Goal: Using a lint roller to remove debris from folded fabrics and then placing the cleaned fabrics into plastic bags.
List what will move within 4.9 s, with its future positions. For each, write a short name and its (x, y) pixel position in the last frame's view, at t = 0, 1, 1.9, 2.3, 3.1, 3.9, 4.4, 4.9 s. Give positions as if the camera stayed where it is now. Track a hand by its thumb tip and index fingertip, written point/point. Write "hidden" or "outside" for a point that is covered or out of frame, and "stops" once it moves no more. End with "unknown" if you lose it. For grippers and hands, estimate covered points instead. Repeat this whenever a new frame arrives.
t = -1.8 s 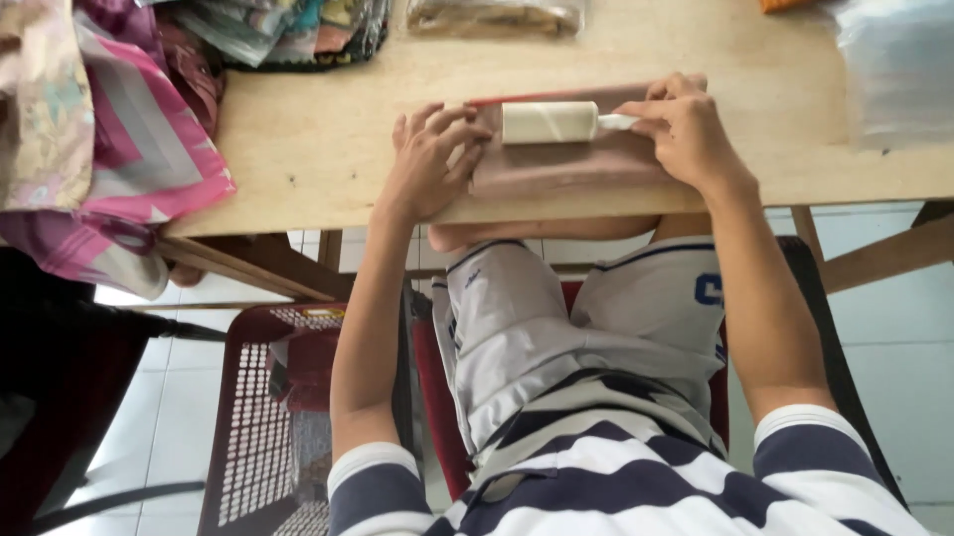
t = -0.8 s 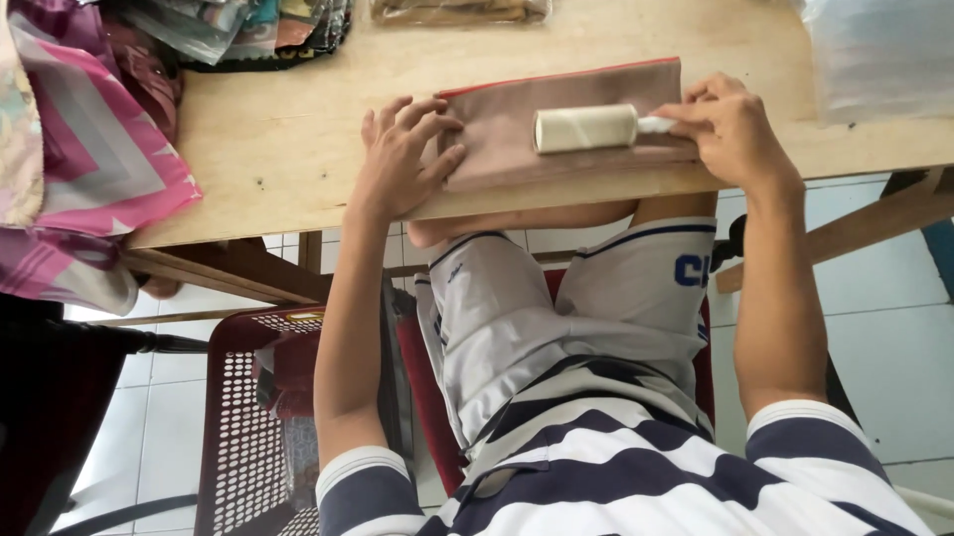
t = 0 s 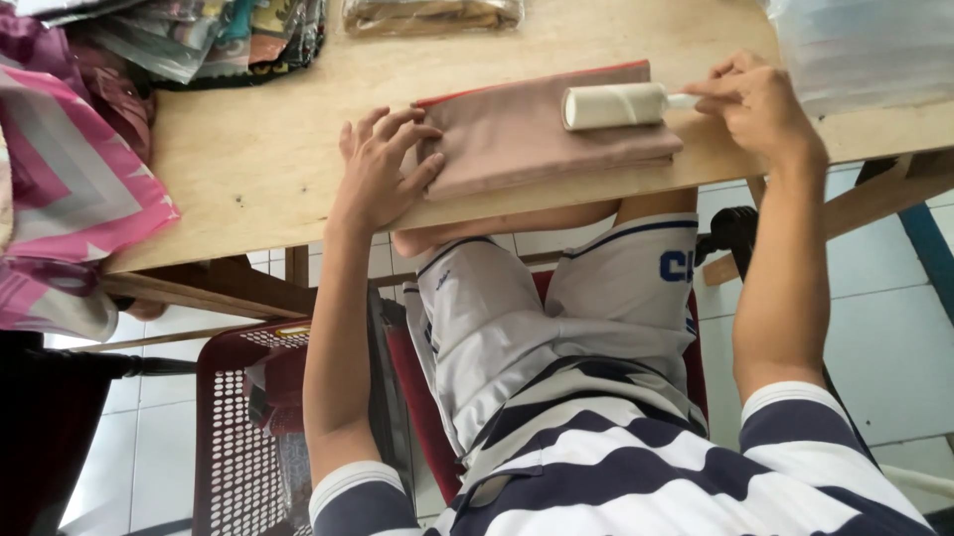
white lint roller: (628, 106) outside (632, 90) (636, 133) (614, 30) (595, 19) (472, 135) (465, 103)
folded pink fabric with red border and gray stripes: (544, 131) (544, 127) (541, 117) (539, 111) (548, 117) (545, 102) (534, 94) (533, 98)
left hand: (442, 160)/(437, 138) (442, 106)/(425, 84) unknown
right hand: (697, 106)/(686, 85) (631, 59)/(644, 53) unknown

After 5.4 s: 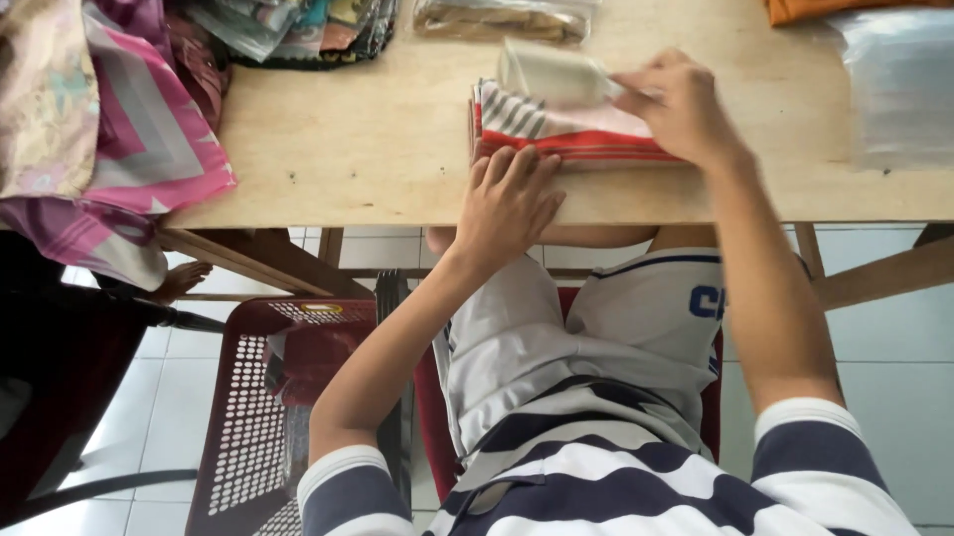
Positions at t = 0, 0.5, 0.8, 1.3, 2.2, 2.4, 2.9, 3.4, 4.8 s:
white lint roller: (565, 77) (595, 91) (594, 84) (655, 83) (704, 69) (720, 119) (726, 57) (697, 126) (722, 99)
left hand: (561, 194)/(556, 158) (559, 194)/(556, 162) (581, 197)/(584, 152) (631, 201)/(626, 148) (671, 198)/(681, 148) (671, 197)/(681, 148) (673, 200)/(679, 152) (579, 148)/(578, 110) (560, 159)/(534, 113)
right hand: (618, 102)/(611, 84) (639, 104)/(643, 78) (640, 100)/(641, 73) (699, 102)/(701, 72) (751, 99)/(757, 67) (768, 136)/(768, 108) (762, 95)/(777, 62) (743, 152)/(754, 117) (712, 198)/(726, 163)

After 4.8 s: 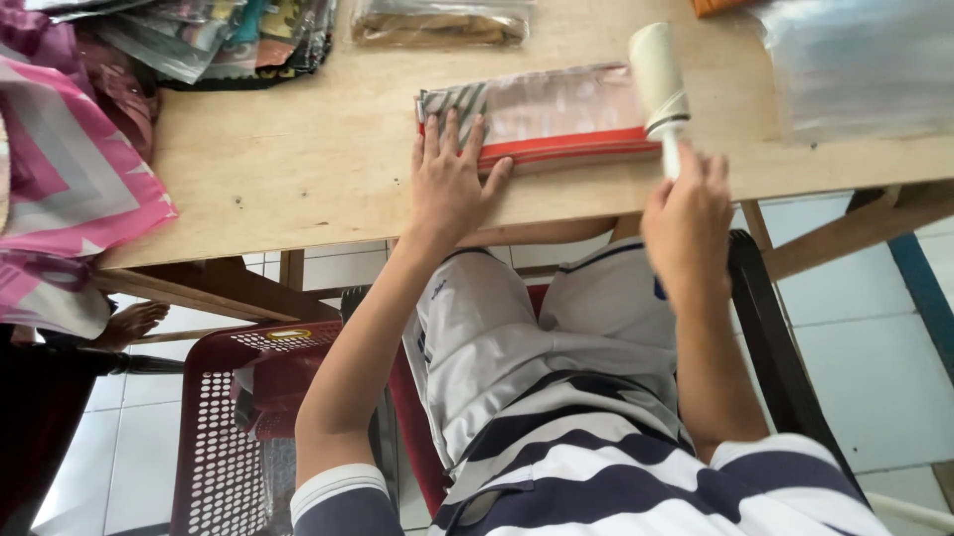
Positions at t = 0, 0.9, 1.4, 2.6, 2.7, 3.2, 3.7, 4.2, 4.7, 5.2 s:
white lint roller: (660, 89) (469, 131) (445, 142) (583, 145) (599, 136) (617, 117) (641, 93) (650, 96) (562, 125) (446, 136)
left hand: (513, 161)/(482, 117) (478, 187)/(414, 138) (442, 192)/(398, 120) (531, 134)/(519, 80) (531, 129)/(513, 79) (532, 134)/(505, 81) (533, 134)/(505, 80) (534, 133)/(503, 79) (477, 185)/(458, 137) (459, 186)/(408, 114)
right hand: (662, 186)/(672, 151) (493, 216)/(487, 173) (475, 218)/(467, 175) (616, 231)/(616, 188) (625, 219)/(629, 175) (631, 193)/(638, 150) (645, 168)/(655, 123) (650, 179)/(663, 132) (572, 212)/(571, 170) (471, 225)/(464, 177)

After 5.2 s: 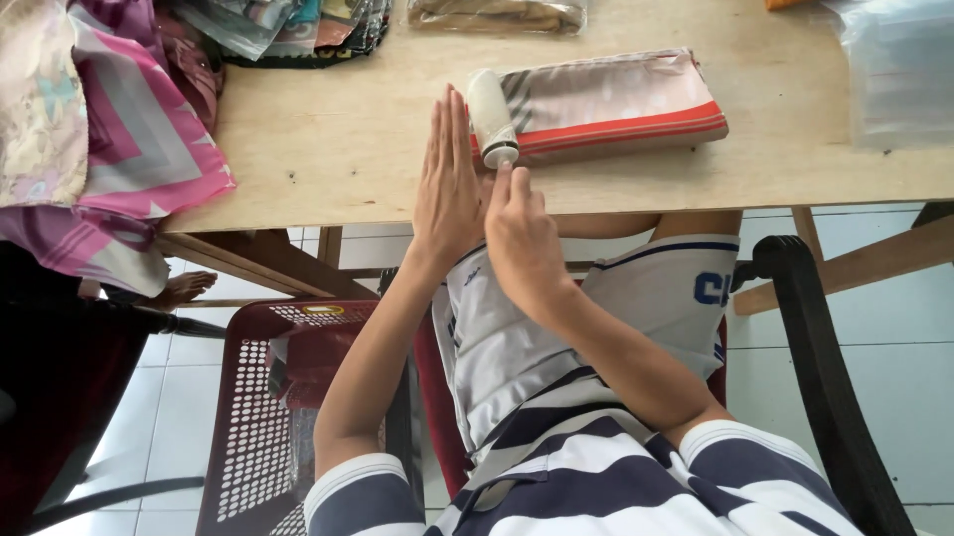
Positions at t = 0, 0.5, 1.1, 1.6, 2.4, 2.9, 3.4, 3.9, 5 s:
white lint roller: (493, 125) (649, 106) (671, 121) (592, 122) (692, 112) (546, 122) (562, 150) (579, 181) (513, 131)
left hand: (502, 176)/(459, 101) (521, 178)/(496, 131) (582, 130)/(579, 78) (578, 130)/(555, 78) (570, 131)/(541, 77) (478, 123)/(473, 100) (528, 114)/(531, 81) (546, 137)/(543, 96) (526, 76)/(522, 37)
right hand: (510, 215)/(508, 167) (656, 191)/(666, 146) (673, 205)/(685, 161) (616, 203)/(625, 156) (696, 191)/(707, 147) (550, 202)/(555, 156) (494, 224)/(495, 203) (612, 268)/(608, 221) (513, 213)/(519, 166)

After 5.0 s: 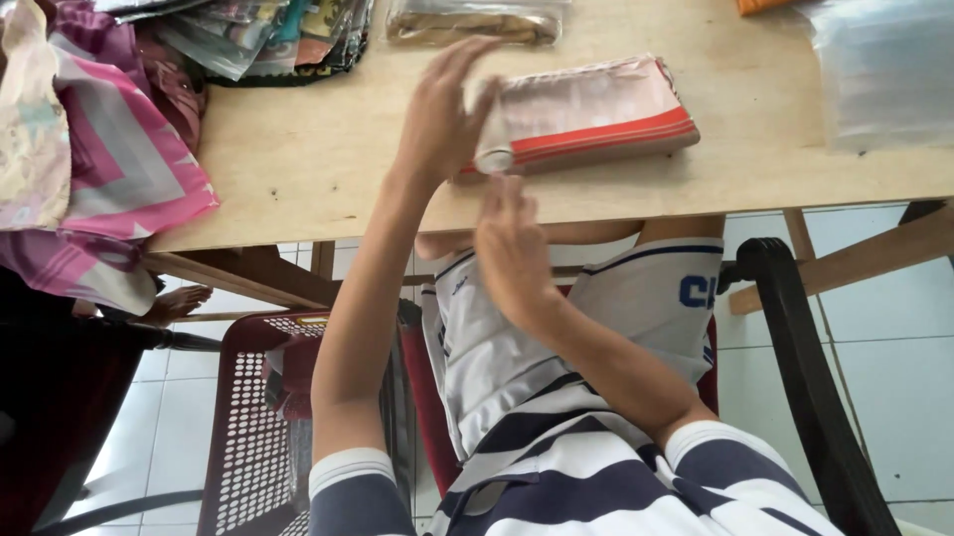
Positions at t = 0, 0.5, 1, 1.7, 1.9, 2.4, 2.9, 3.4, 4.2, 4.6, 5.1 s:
white lint roller: (493, 140) (523, 222) (606, 116) (493, 107) (451, 130) (618, 114) (683, 94) (670, 104) (460, 151) (609, 121) (693, 96)
left hand: (501, 87)/(496, 48) (557, 143)/(541, 89) (544, 145)/(513, 89) (616, 105)/(583, 64) (603, 151)/(565, 85) (552, 156)/(526, 95) (548, 152)/(515, 98) (544, 156)/(505, 97) (382, 72)/(380, 39) (516, 138)/(512, 92) (528, 153)/(499, 99)
right hand: (497, 222)/(500, 174) (588, 292)/(571, 249) (626, 186)/(632, 143) (504, 241)/(505, 183) (485, 231)/(477, 197) (649, 219)/(648, 164) (676, 193)/(693, 140) (668, 199)/(681, 154) (496, 233)/(484, 184) (637, 192)/(641, 144) (683, 184)/(696, 134)

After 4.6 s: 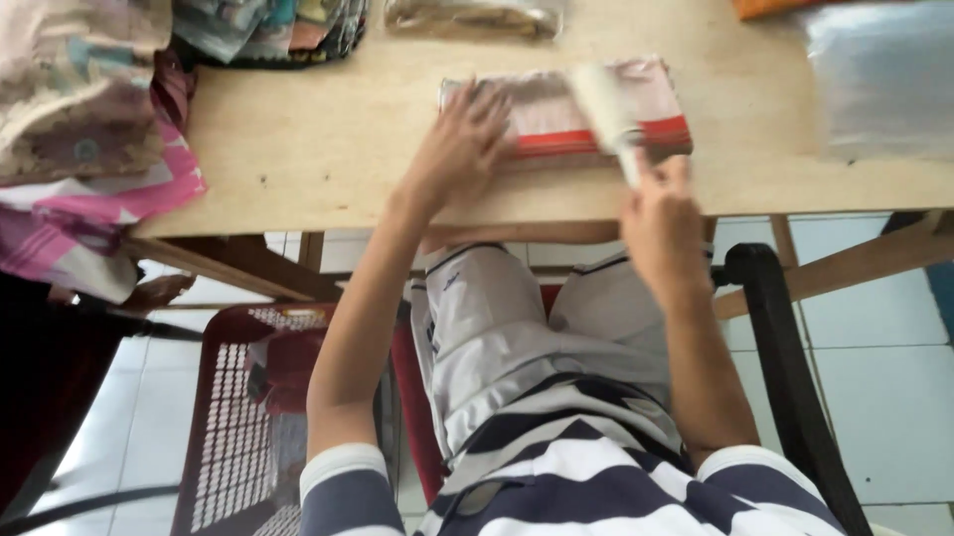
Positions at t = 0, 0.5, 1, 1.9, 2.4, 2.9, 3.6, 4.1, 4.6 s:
white lint roller: (610, 118) (694, 96) (610, 121) (555, 131) (576, 129) (650, 107) (700, 85) hidden hidden
left hand: (516, 131)/(514, 84) (527, 147)/(500, 91) (526, 147)/(497, 91) (466, 87)/(468, 69) (481, 101)/(498, 71) (519, 143)/(496, 91) (520, 146)/(495, 90) (526, 168)/(498, 88) (512, 163)/(512, 147)
right hand: (634, 190)/(640, 142) (680, 184)/(695, 134) (638, 202)/(648, 148) (570, 210)/(572, 170) (597, 224)/(598, 177) (651, 177)/(662, 132) (702, 160)/(712, 118) (581, 34)/outside (638, 163)/(644, 126)

